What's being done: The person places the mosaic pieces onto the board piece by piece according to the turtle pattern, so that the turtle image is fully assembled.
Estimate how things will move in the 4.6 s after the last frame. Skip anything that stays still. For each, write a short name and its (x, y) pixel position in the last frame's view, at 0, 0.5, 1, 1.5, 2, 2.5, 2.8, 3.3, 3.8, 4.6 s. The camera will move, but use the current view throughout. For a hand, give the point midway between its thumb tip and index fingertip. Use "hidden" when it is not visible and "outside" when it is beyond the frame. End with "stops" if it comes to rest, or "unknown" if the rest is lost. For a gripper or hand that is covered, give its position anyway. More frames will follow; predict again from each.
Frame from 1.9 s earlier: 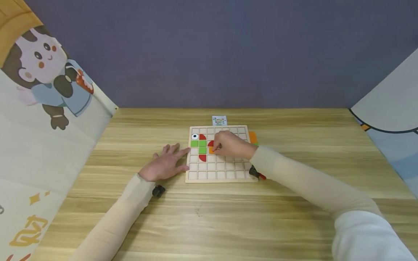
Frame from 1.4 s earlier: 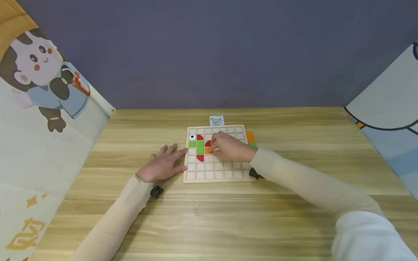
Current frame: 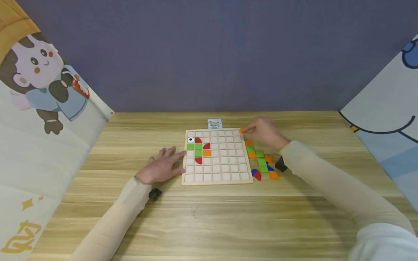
orange square tile: (243, 130) (212, 156) (207, 160) stops
green square tile: (250, 149) (250, 149) (250, 149) (250, 149) (250, 149) (250, 149) (250, 149) (251, 146) (247, 147) (214, 146)
right hand: (245, 136) (217, 160) (210, 165) (202, 164) (230, 150) (258, 148) (258, 147) (254, 147) (248, 149) (217, 149)

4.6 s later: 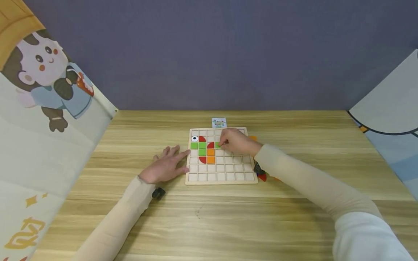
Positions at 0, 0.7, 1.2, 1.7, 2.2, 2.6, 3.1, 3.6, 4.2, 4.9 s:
orange square tile: (253, 138) (253, 138) (253, 138) (253, 139) (253, 141) (226, 153) (218, 152) stops
right hand: (221, 148) (219, 148) (254, 142) (260, 146) (256, 145) (229, 155) (221, 156) (231, 150) (266, 160) (273, 155)

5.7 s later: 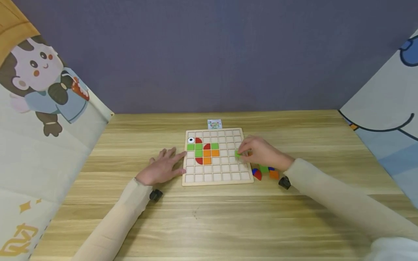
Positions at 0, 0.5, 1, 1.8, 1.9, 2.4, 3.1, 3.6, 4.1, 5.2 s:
green square tile: (238, 155) (216, 160) stops
orange square tile: hidden hidden hidden (270, 160) (270, 160) (268, 156) (246, 147) (223, 146) stops
right hand: (241, 158) (219, 164) (220, 163) (271, 160) (272, 161) (273, 158) (249, 150) (225, 148) (225, 150) (263, 166)

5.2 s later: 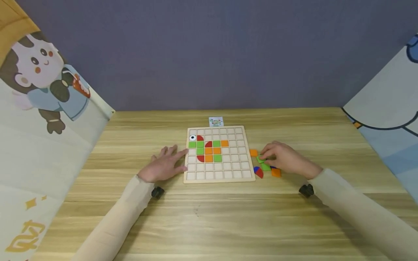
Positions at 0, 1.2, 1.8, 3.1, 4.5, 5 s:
green square tile: (261, 159) (225, 150) stops
orange square tile: (253, 153) hidden hidden (253, 152) (226, 157) (226, 158)
right hand: (265, 164) (228, 153) (232, 152) (257, 157) (230, 161) (230, 161)

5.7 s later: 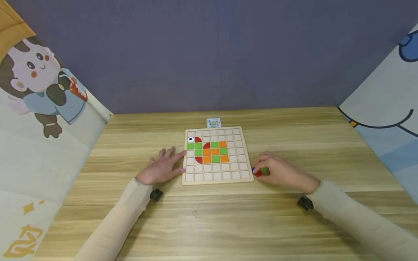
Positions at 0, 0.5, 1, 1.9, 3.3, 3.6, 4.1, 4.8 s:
red quarter-circle tile: (258, 173) (261, 170) (263, 163) (231, 143) stops
orange square tile: (277, 174) (277, 174) (277, 174) (277, 174) (277, 174) (278, 171) (278, 172) (239, 150)
right hand: (258, 178) (262, 175) (262, 169) (230, 148) (268, 162) (280, 173) (283, 177) (243, 155)

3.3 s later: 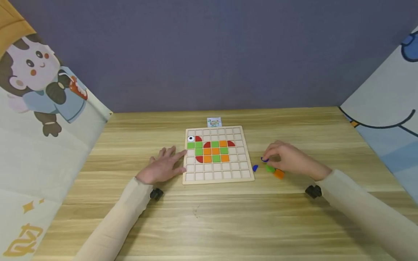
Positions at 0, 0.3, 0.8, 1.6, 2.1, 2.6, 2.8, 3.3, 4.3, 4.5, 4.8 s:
orange square tile: (279, 174) (278, 174) (278, 175) (239, 152) (232, 150) stops
green square tile: (270, 168) (270, 168) (270, 168) (270, 168) (270, 168) (270, 168) (270, 168) (268, 167) (251, 160) (239, 157) (232, 156)
right hand: (268, 165) (280, 176) (282, 180) (243, 157) (235, 154) (236, 154) (243, 154) (269, 167) (256, 166) (243, 163) (237, 162)

